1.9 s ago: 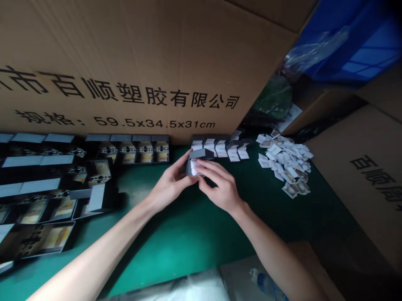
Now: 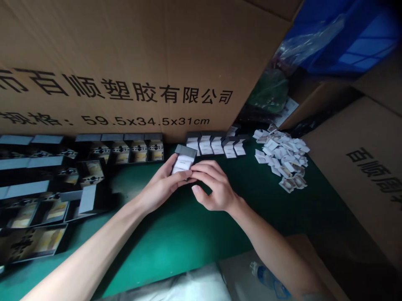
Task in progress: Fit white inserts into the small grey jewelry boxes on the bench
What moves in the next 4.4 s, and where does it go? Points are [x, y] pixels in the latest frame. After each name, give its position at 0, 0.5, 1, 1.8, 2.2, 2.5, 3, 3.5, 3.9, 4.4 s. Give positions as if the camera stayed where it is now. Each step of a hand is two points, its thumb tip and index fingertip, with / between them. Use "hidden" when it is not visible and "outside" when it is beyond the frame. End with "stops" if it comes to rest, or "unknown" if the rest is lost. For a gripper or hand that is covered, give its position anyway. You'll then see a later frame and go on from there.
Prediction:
left hand: [191, 169]/[188, 157] [189, 164]/[184, 154] [192, 167]/[187, 160] [192, 164]/[186, 162] [191, 163]/[186, 161] [183, 158]/[184, 157] [186, 160]/[183, 162] [188, 165]/[185, 165] [187, 164]/[185, 162] [191, 168]/[186, 164]
right hand: [193, 186]/[186, 179] [191, 186]/[182, 176] [195, 178]/[186, 175] [193, 184]/[185, 178] [193, 184]/[185, 178] [196, 177]/[187, 173] [195, 180]/[182, 177] [193, 182]/[182, 185] [200, 176]/[188, 179] [203, 172]/[193, 178]

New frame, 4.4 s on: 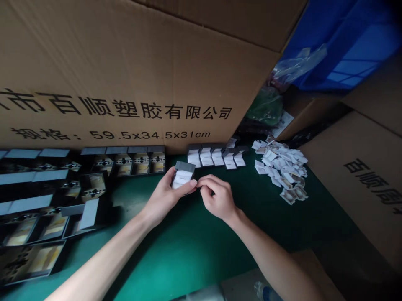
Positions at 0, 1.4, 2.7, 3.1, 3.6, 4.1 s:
white box insert: hidden hidden [257, 159] [223, 164] [205, 180] [195, 181]
left hand: [194, 181]/[188, 176] [192, 178]/[189, 174] [190, 177]/[186, 169] [189, 180]/[184, 166] [191, 181]/[187, 173] [191, 180]/[185, 167]
right hand: [205, 184]/[195, 190] [203, 185]/[196, 192] [264, 158]/[259, 152] [227, 162]/[226, 152] [210, 181]/[206, 174] [204, 192]/[198, 183]

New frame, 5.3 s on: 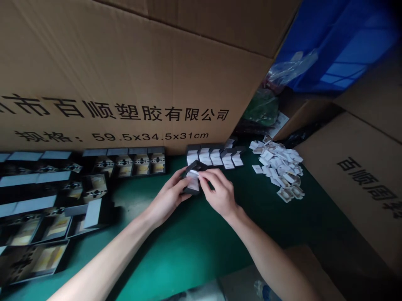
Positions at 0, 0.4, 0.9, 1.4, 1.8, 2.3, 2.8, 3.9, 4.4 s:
small grey jewelry box: [193, 177] [193, 182] [193, 184] [185, 186] [186, 191] [186, 188] [193, 188] [244, 170] [240, 167]
white box insert: [193, 185] [193, 188] [193, 188] [189, 196] [188, 201] [188, 198] [193, 197] [245, 175] [242, 172]
white box insert: [193, 175] [193, 177] [192, 178] [187, 189] [187, 192] [187, 190] [193, 188] [244, 169] [240, 166]
left hand: [191, 176]/[190, 167] [193, 181]/[192, 170] [193, 182]/[192, 173] [191, 177]/[185, 177] [186, 180]/[181, 177] [185, 182]/[186, 178] [191, 184]/[189, 171] [195, 185]/[193, 185] [194, 185]/[192, 185]
right hand: [203, 179]/[197, 175] [204, 178]/[196, 173] [205, 183]/[192, 175] [215, 175]/[207, 170] [206, 179]/[198, 177] [188, 199]/[190, 197] [194, 203]/[193, 201] [244, 182]/[243, 176] [245, 182]/[242, 173]

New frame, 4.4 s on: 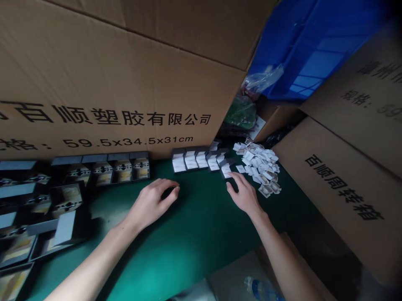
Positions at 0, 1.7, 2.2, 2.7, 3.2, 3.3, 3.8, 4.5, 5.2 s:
small grey jewelry box: [60, 233] [131, 203] [180, 190] [180, 191] [181, 190] [182, 190] [183, 192] stops
left hand: [180, 189]/[180, 189] [168, 189]/[174, 185] [176, 179]/[179, 179] [178, 180]/[180, 182] [179, 181]/[180, 185] [180, 181]/[181, 186] [182, 182]/[183, 184] [179, 181]/[181, 183] [180, 182]/[181, 186]
right hand: [230, 183]/[227, 174] [149, 194]/[136, 173] [188, 177]/[185, 171] [184, 179]/[182, 173] [186, 179]/[182, 173] [187, 179]/[182, 174] [188, 179]/[183, 174] [183, 185]/[180, 173] [185, 182]/[179, 173]

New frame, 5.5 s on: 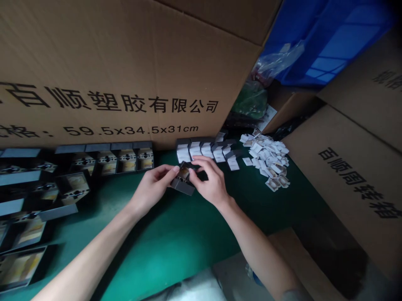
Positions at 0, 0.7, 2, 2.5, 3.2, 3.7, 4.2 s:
right hand: [192, 170]/[188, 164] [188, 173]/[182, 172] [190, 171]/[184, 169] [188, 172]/[183, 170] stops

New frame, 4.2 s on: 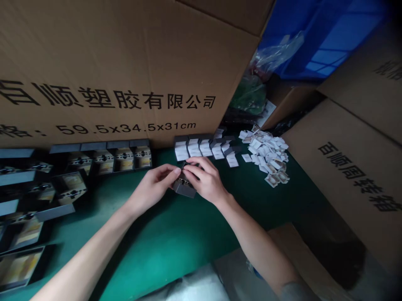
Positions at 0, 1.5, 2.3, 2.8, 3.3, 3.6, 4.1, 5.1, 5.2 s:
small grey jewelry box: [185, 181] [185, 182] [186, 177] [183, 168] [178, 166] stops
left hand: [182, 170]/[183, 175] [182, 171]/[185, 172] [189, 187]/[186, 162] [181, 175]/[178, 156] [175, 171]/[172, 156] [176, 169]/[173, 154] stops
right hand: [186, 171]/[181, 171] [189, 169]/[184, 162] [196, 163]/[190, 160] [210, 155]/[203, 152] [261, 170]/[258, 166] [264, 179]/[264, 175] [263, 175]/[260, 168] [280, 173]/[278, 166] [278, 171]/[276, 163]

